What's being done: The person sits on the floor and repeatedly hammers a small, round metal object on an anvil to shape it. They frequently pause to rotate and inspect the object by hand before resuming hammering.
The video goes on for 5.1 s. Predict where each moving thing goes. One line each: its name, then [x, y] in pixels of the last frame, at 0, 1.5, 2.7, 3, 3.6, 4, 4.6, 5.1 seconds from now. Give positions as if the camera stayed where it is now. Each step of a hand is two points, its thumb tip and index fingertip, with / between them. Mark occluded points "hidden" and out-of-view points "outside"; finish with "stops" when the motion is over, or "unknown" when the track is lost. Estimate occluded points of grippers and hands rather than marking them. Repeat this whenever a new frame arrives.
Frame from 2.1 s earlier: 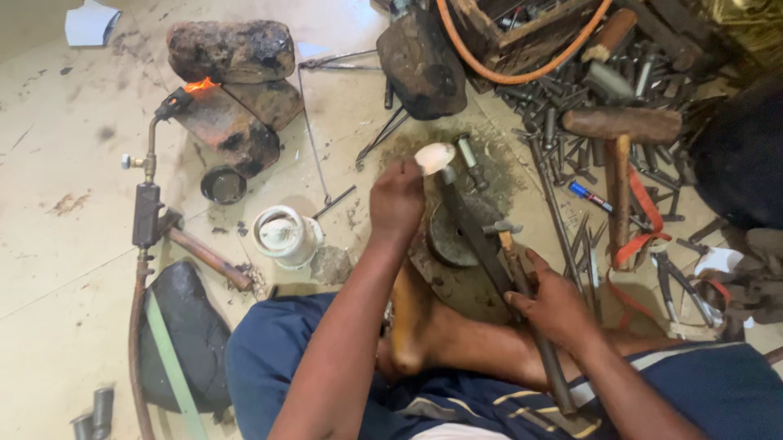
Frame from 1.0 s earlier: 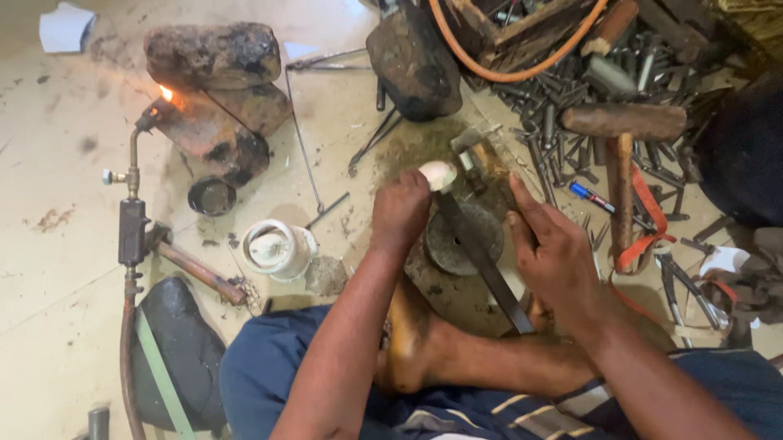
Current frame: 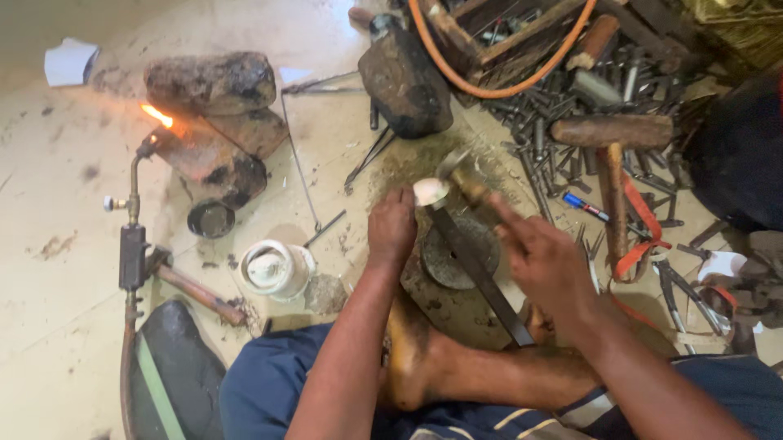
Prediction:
small hammer with long wooden handle: [492, 202] [484, 213] [480, 219] [480, 216] [488, 212] [502, 204] [480, 214] [504, 199]
left hand: [404, 205]/[409, 187] [404, 208]/[410, 188] [401, 204]/[400, 189] [406, 202]/[415, 186] [407, 207]/[409, 200] [414, 209]/[410, 203] [405, 210]/[404, 168] [409, 209]/[411, 196]
right hand: [497, 240]/[492, 198] [492, 242]/[482, 199] [497, 251]/[483, 212] [499, 250]/[489, 210] [500, 250]/[490, 209] [509, 238]/[500, 192] [495, 251]/[486, 211] [508, 233]/[507, 193]

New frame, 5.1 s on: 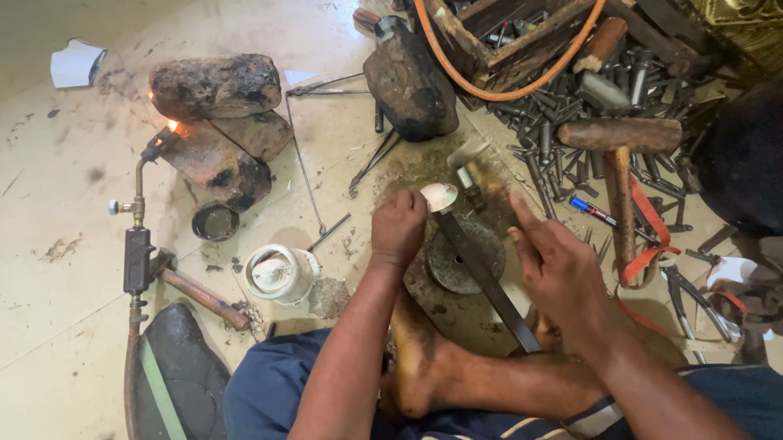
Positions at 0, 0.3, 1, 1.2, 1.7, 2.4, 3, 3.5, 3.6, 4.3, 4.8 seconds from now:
small round metal disc: [438, 197] [438, 196] [430, 200] [411, 170] [421, 271] [485, 309] [479, 313] [479, 317] [481, 314] [431, 190] [441, 198]
small hammer with long wooden handle: [510, 203] [507, 204] [490, 221] [521, 221] [534, 297] [533, 318] [533, 318] [533, 318] [533, 318] [536, 299] [515, 203]
left hand: [414, 212]/[415, 199] [420, 208]/[416, 195] [416, 208]/[411, 211] [402, 186]/[397, 186] [407, 286]/[412, 291] [463, 313]/[470, 300] [455, 320]/[464, 301] [455, 316]/[468, 310] [450, 313]/[464, 304] [426, 199]/[416, 181] [431, 205]/[420, 189]
right hand: [514, 237]/[514, 197] [513, 230]/[514, 190] [502, 251]/[496, 213] [531, 261]/[535, 218] [539, 321]/[545, 288] [503, 314]/[492, 301] [507, 314]/[493, 292] [506, 309]/[492, 290] [527, 290]/[521, 267] [530, 315]/[527, 291] [522, 233]/[522, 191]

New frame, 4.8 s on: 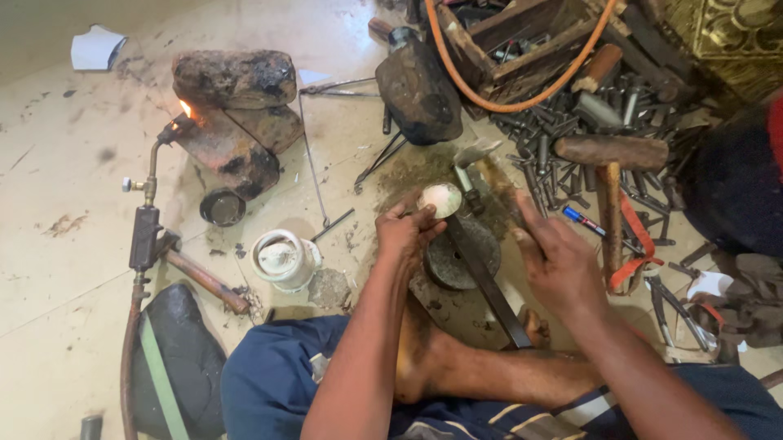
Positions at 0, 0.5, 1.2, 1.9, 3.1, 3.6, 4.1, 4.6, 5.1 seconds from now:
small hammer with long wooden handle: [513, 205] [500, 210] [491, 221] [522, 197] [490, 222] [509, 211] [510, 208] [514, 206] [495, 211]
left hand: [430, 207]/[420, 191] [432, 206]/[421, 188] [423, 212]/[422, 194] [420, 213]/[415, 211] [424, 207]/[423, 205] [427, 202]/[424, 192] [424, 205]/[417, 191] stops
right hand: [517, 235]/[519, 195] [503, 248]/[501, 211] [509, 253]/[500, 213] [525, 231]/[525, 195] [498, 254]/[492, 215] [512, 242]/[512, 211] [513, 237]/[521, 199] [513, 239]/[516, 205] [503, 250]/[504, 212]

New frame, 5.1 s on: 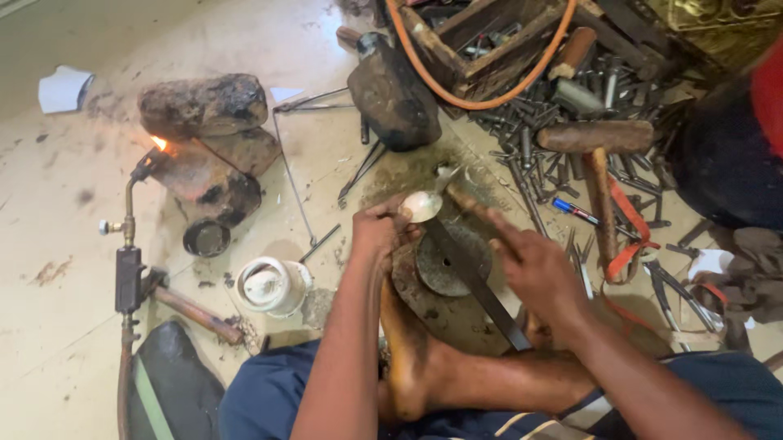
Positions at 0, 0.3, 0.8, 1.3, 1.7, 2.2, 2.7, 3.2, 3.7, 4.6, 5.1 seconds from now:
small hammer with long wooden handle: [483, 214] [489, 212] [475, 227] [476, 227] [485, 219] [474, 225] [495, 211] [506, 199] [494, 210] [496, 216] [473, 229]
right hand: [497, 252]/[494, 212] [495, 251]/[491, 212] [493, 262]/[482, 221] [492, 256]/[487, 217] [499, 257]/[494, 219] [493, 257]/[485, 216] [505, 247]/[496, 206] [510, 229]/[513, 190] [496, 243]/[495, 206] [498, 247]/[502, 208] [489, 260]/[484, 221]

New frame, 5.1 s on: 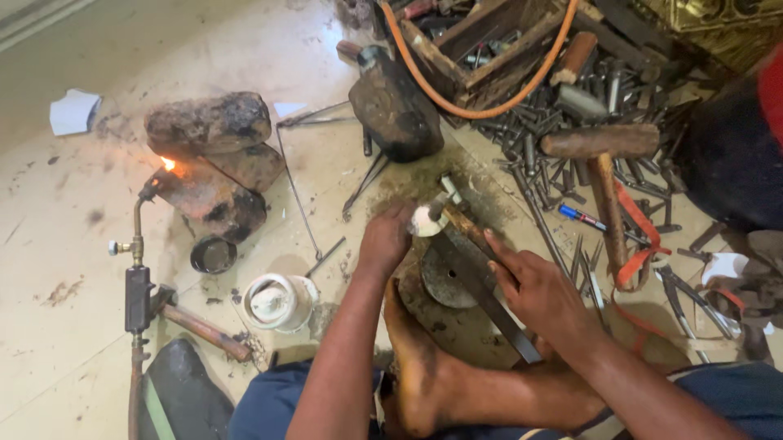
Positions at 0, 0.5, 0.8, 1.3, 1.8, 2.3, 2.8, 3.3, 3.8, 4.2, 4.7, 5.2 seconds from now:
small hammer with long wooden handle: [480, 238] [513, 212] [507, 216] [498, 221] [505, 216] [496, 223] [488, 228] [478, 242] [485, 236] [479, 238] [505, 219] [503, 221]
left hand: [404, 230]/[416, 203] [410, 224]/[409, 221] [410, 226]/[410, 224] [410, 231]/[410, 228] [402, 230]/[406, 209] [403, 230]/[414, 203] [400, 228]/[414, 205] [403, 236]/[410, 203] [402, 229]/[403, 219] [407, 234]/[403, 223] [406, 228]/[411, 221] [413, 230]/[413, 224]
right hand: [496, 270]/[491, 230] [520, 246]/[522, 205] [513, 262]/[505, 221] [510, 254]/[512, 213] [515, 251]/[514, 214] [502, 260]/[499, 219] [505, 265]/[497, 228] [495, 274]/[486, 229] [502, 278]/[489, 239] [496, 273]/[487, 233] [515, 257]/[513, 218] [520, 257]/[513, 214]

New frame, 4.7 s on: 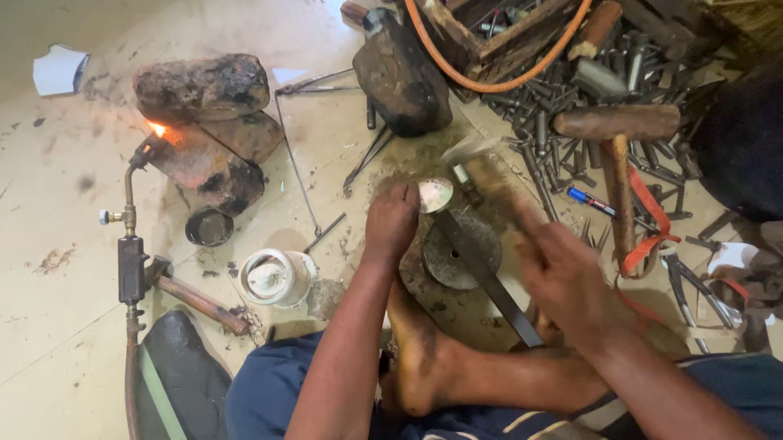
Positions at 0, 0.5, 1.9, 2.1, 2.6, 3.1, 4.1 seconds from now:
small hammer with long wooden handle: [511, 200] [510, 202] [511, 200] [514, 203] [487, 212] [483, 217] [499, 204]
left hand: [408, 205]/[412, 198] [414, 207]/[415, 201] [402, 213]/[411, 182] [402, 212]/[413, 187] [406, 206]/[407, 190] stops
right hand: [519, 239]/[520, 199] [524, 240]/[521, 195] [517, 234]/[521, 191] [517, 235]/[519, 198] [501, 258]/[494, 210] [497, 254]/[493, 213] [500, 247]/[499, 203]

